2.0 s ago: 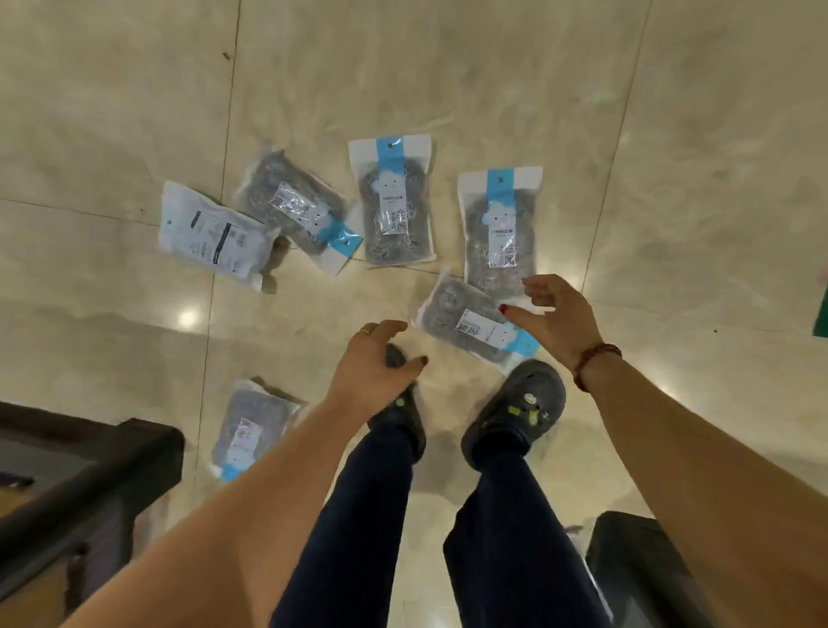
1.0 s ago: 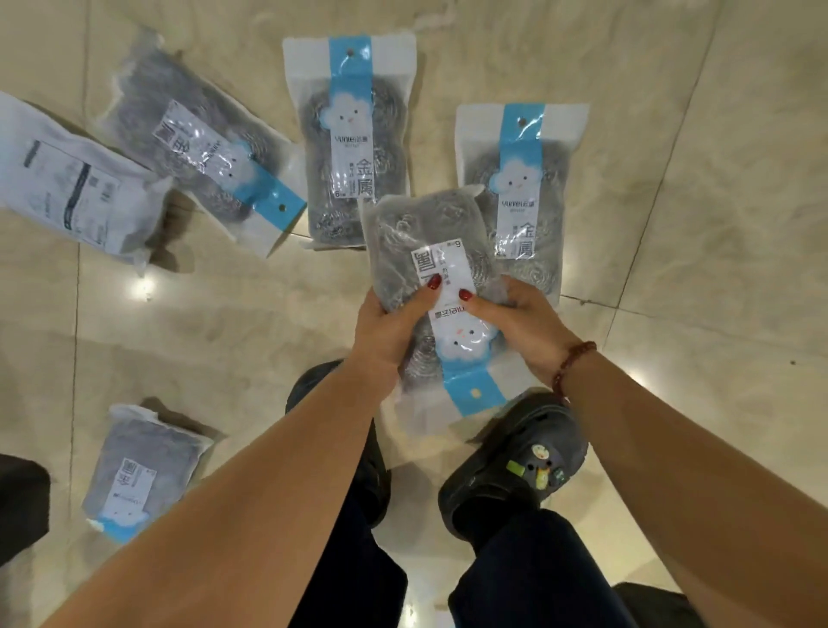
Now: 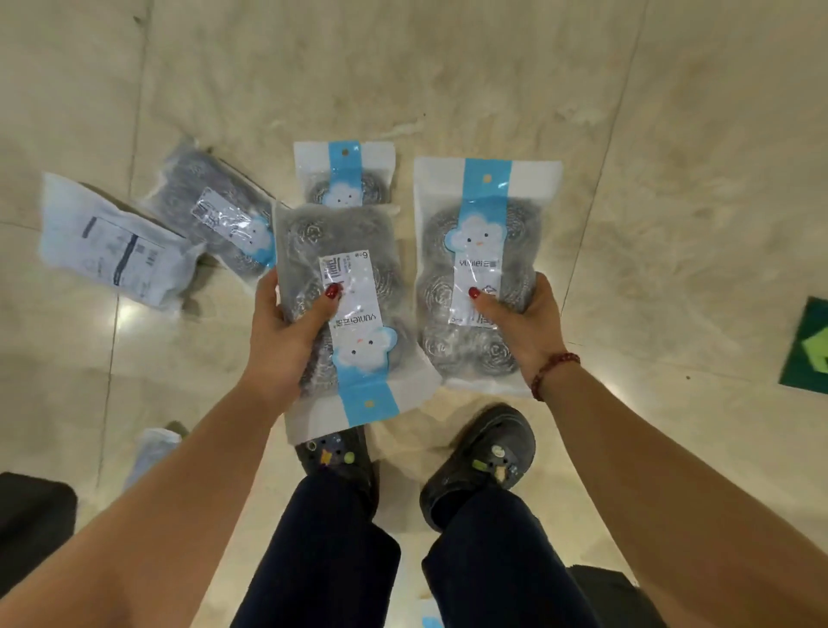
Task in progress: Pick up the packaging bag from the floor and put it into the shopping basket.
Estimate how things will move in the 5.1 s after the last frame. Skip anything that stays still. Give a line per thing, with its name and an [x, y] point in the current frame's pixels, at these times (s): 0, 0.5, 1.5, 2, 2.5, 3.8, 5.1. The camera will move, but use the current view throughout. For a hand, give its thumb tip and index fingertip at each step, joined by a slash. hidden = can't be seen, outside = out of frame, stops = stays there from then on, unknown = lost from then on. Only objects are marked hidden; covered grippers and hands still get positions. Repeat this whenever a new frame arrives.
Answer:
steel scourer bag with blue stripe: [349, 317] hidden hidden hidden hidden hidden outside
steel scourer bag with blue stripe: [479, 269] hidden hidden hidden hidden hidden outside

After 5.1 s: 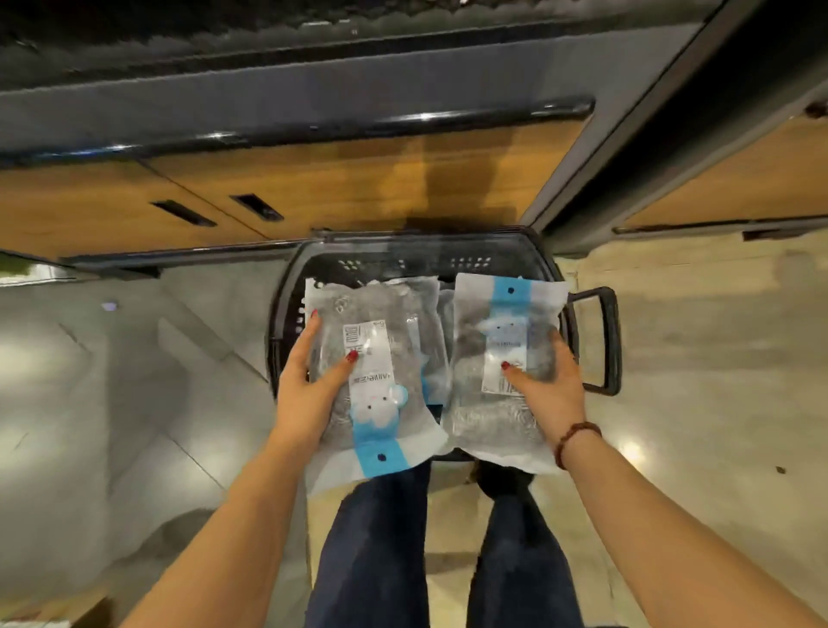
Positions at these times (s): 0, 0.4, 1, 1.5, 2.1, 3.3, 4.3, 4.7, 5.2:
steel scourer bag with blue stripe: [370, 382] [385, 378] [412, 366] [413, 336] [417, 338] hidden hidden hidden hidden
steel scourer bag with blue stripe: [505, 369] [472, 337] [475, 326] [475, 326] [472, 323] hidden hidden hidden hidden
left hand: [352, 356]/[321, 313] [370, 359]/[348, 327] [406, 351]/[383, 316] [406, 375]/[388, 329] [418, 355]/[417, 317] unknown
right hand: [503, 364]/[544, 327] [473, 343]/[499, 310] [421, 383]/[434, 352] [420, 355]/[427, 338] [470, 348]/[483, 330] unknown

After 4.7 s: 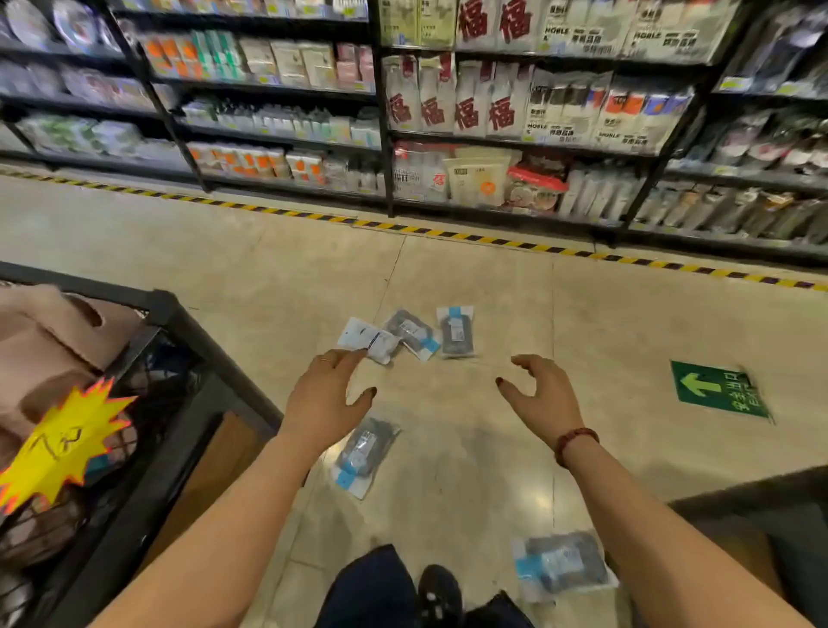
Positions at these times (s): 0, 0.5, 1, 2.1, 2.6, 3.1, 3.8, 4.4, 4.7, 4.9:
steel scourer bag with blue stripe: [413, 333] [413, 333] [413, 333] [409, 330] [409, 331] [400, 298] [337, 206] [384, 242] [451, 309] [491, 361]
steel scourer bag with blue stripe: [455, 331] [455, 331] [455, 331] [456, 328] [455, 323] [446, 270] [388, 158] [365, 185] [382, 238] [387, 314]
left hand: [372, 389]/[361, 349] [424, 252]/[416, 237] [438, 226]/[422, 225] [420, 322]/[408, 339] [417, 329]/[413, 333] [401, 287]/[387, 296] [329, 183]/[294, 189] [382, 221]/[363, 247] [459, 296]/[470, 329] [503, 340]/[530, 402]
right hand: [500, 381]/[511, 362] [503, 259]/[511, 250] [498, 229]/[500, 227] [454, 331]/[468, 332] [451, 330]/[457, 329] [446, 270]/[450, 269] [393, 145]/[383, 134] [366, 160]/[329, 160] [382, 209]/[335, 226] [382, 292]/[332, 307]

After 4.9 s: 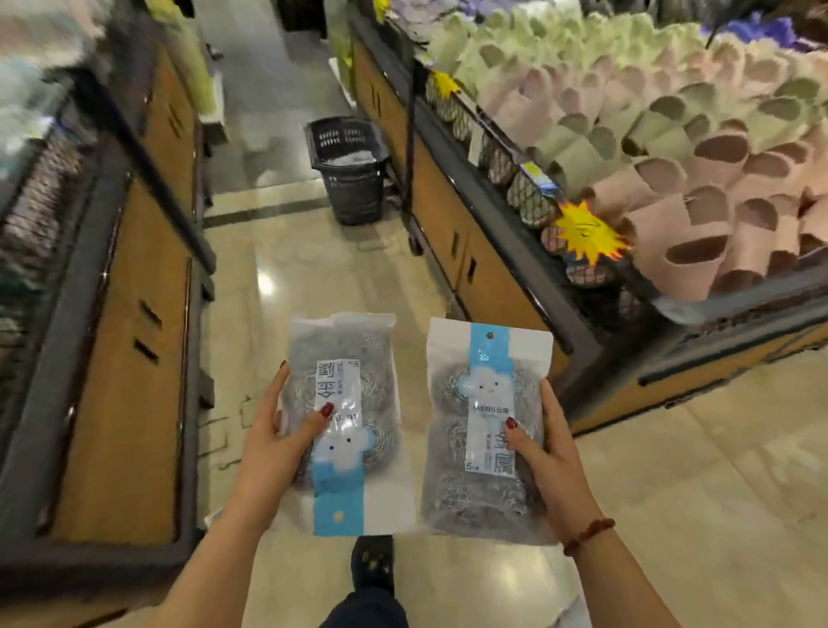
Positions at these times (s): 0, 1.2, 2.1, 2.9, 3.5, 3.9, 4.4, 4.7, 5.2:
steel scourer bag with blue stripe: [343, 421] [256, 178] [264, 90] [308, 64] [327, 116] [332, 137] [344, 160] [352, 181] [348, 182]
steel scourer bag with blue stripe: [488, 430] [333, 165] [324, 92] [348, 94] [342, 146] [353, 174] [366, 175] stops
left hand: [332, 409]/[288, 362] [238, 144]/[213, 132] [253, 59]/[241, 48] [303, 35]/[305, 26] [325, 88]/[334, 86] [331, 110]/[340, 107] [332, 131]/[351, 129] [336, 154]/[357, 152] [339, 108]/[355, 107]
right hand: [505, 424]/[534, 379] [333, 139]/[343, 123] [322, 68]/[336, 64] [347, 70]/[366, 74] [340, 129]/[357, 137] [345, 160]/[361, 166] [336, 134]/[353, 142] [340, 157]/[359, 162] [342, 122]/[353, 128]

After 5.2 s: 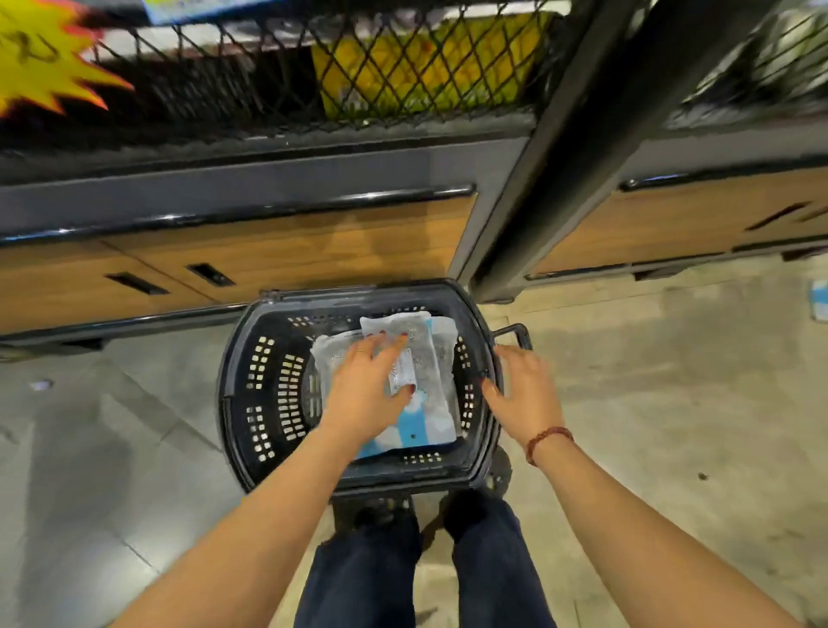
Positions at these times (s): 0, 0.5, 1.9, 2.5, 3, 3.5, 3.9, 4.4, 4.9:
left hand: [411, 383]/[402, 332] outside outside outside outside outside outside outside outside
right hand: [483, 381]/[493, 350] outside outside outside outside outside outside outside outside

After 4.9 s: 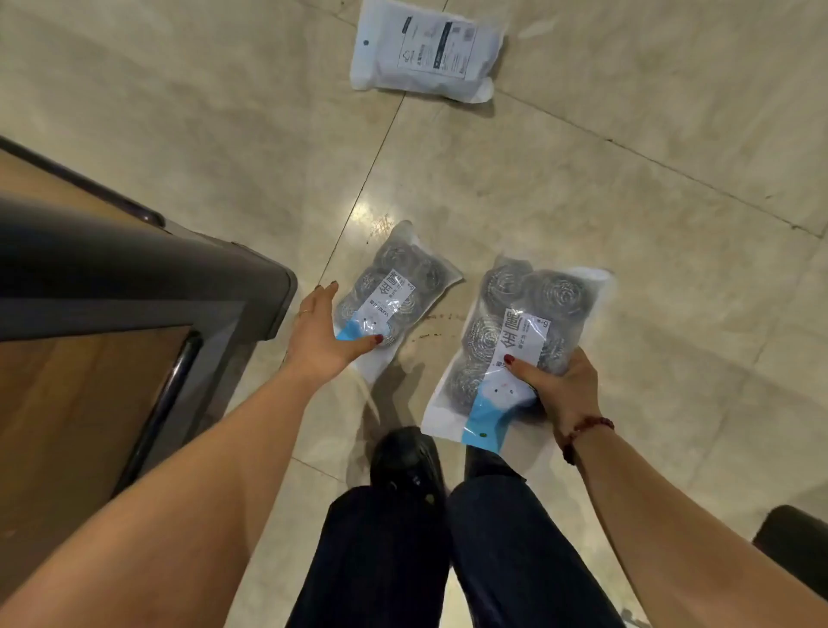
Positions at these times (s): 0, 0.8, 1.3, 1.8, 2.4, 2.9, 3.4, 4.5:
steel scourer bag with blue stripe: [517, 356] [483, 307] [740, 585] hidden hidden hidden hidden hidden
steel scourer bag with blue stripe: [388, 298] [369, 298] outside hidden hidden hidden hidden hidden
left hand: [376, 338]/[331, 285] [375, 285]/[341, 288] unknown
right hand: [506, 364]/[527, 346] [473, 312]/[487, 296] unknown

